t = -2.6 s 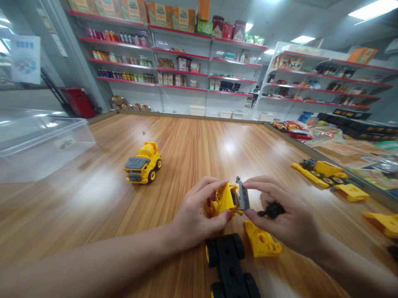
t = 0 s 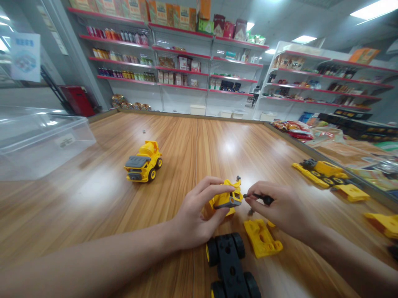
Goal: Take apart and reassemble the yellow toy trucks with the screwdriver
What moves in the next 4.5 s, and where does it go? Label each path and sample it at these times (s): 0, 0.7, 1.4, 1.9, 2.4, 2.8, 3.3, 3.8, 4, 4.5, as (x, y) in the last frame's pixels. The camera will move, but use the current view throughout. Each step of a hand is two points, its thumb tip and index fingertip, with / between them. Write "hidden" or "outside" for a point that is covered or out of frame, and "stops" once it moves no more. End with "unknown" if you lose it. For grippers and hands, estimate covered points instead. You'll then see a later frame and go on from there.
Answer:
gray cab roof piece: (229, 204) (231, 213) (231, 210) (229, 209) (229, 211) (229, 212) (229, 214) (230, 214) hidden hidden
black screwdriver: (264, 199) (270, 217) (264, 209) (256, 209) (258, 214) (260, 217) (256, 215) (253, 217) (255, 219) (263, 221)
small gray screw: (246, 196) (240, 205) (241, 207) (240, 206) (241, 209) (241, 210) (240, 211) (239, 212) hidden hidden
left hand: (227, 211)/(237, 191) (231, 217)/(242, 200) (228, 216)/(240, 202) (226, 216)/(240, 201) (225, 214)/(243, 205) (225, 215)/(244, 206) (226, 215)/(242, 201) (227, 216)/(242, 207) (226, 216)/(244, 213) (226, 214)/(244, 210)
right hand: (249, 199)/(249, 200) (248, 211)/(247, 215) (256, 211)/(250, 212) (256, 212)/(243, 203) (252, 214)/(245, 213) (250, 217)/(245, 216) (251, 217)/(245, 216) (250, 219)/(242, 216) (249, 218)/(243, 220) (247, 215)/(251, 227)

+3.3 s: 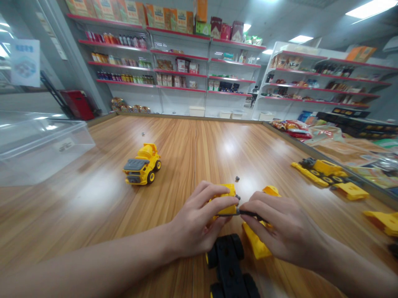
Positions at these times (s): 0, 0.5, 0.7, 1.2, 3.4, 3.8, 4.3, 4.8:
yellow toy truck cab: (225, 200) (225, 199) (224, 198) (225, 198) hidden (258, 190) (243, 211) (247, 202)
gray cab roof piece: (227, 215) (228, 215) hidden hidden hidden (270, 187) (251, 210) (256, 197)
black screwdriver: (254, 215) (252, 218) (253, 219) (261, 222) hidden (282, 207) (272, 223) (275, 217)
black wheeled truck chassis: (229, 269) (229, 269) (229, 269) (229, 269) hidden (227, 225) (224, 212) (229, 212)
left hand: (224, 216)/(240, 202) (226, 217)/(240, 208) (224, 217)/(242, 214) (224, 216)/(241, 211) unknown
right hand: (249, 218)/(243, 217) (248, 219)/(240, 216) (247, 219)/(241, 221) (245, 216)/(249, 228) unknown

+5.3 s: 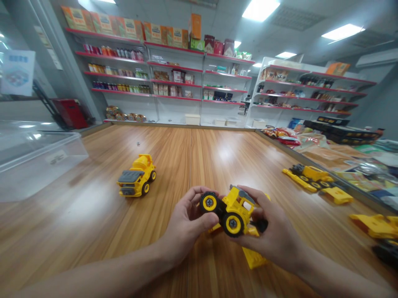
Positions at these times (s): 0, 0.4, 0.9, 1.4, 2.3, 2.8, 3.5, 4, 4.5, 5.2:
yellow toy truck cab: (242, 207) (240, 211) (239, 218) (240, 221) (237, 209) (237, 209) (232, 203) (230, 200) (229, 204) (229, 200)
gray cab roof piece: (246, 196) (244, 199) (245, 211) (246, 214) (234, 199) hidden hidden hidden hidden hidden
black screwdriver: (261, 224) (263, 231) (267, 229) (269, 230) (262, 220) (260, 217) (254, 212) (257, 236) (255, 234) (257, 226)
black wheeled truck chassis: (222, 213) (225, 226) (222, 245) (221, 243) (230, 230) (218, 226) (214, 214) (221, 222) (223, 227) (222, 222)
left hand: (219, 219)/(212, 196) (225, 237)/(219, 210) (217, 240)/(217, 241) (220, 243)/(212, 236) (225, 254)/(228, 201) (215, 216)/(228, 201) (208, 209)/(223, 192) (207, 201)/(230, 198) (213, 204)/(233, 202) (209, 199)/(229, 197)
right hand: (232, 233)/(238, 191) (238, 262)/(237, 195) (246, 231)/(241, 202) (249, 239)/(241, 205) (237, 244)/(230, 217) (236, 226)/(241, 225) (247, 214)/(245, 218) (238, 232)/(233, 224) (232, 228)/(231, 227) (248, 224)/(242, 227)

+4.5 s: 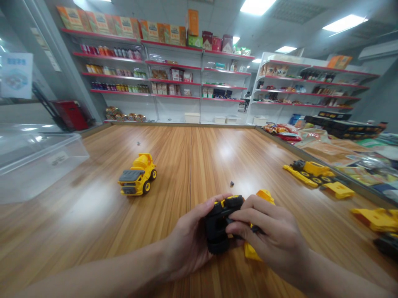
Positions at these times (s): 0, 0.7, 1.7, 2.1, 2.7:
yellow toy truck cab: (229, 200) (228, 196) (215, 191) (210, 187) (200, 183)
gray cab roof piece: hidden hidden hidden (203, 184) (190, 181)
black screwdriver: (255, 228) (257, 221) (241, 213) (241, 214) (233, 206)
black wheeled truck chassis: (223, 223) (222, 218) (218, 212) (217, 207) (213, 207)
left hand: (213, 201)/(232, 198) (209, 195)/(229, 193) (214, 206)/(223, 188) (230, 227)/(219, 183) (218, 217)/(208, 180)
right hand: (232, 223)/(230, 223) (247, 220)/(242, 222) (244, 219)/(228, 203) (245, 216)/(231, 202) (236, 208)/(229, 199)

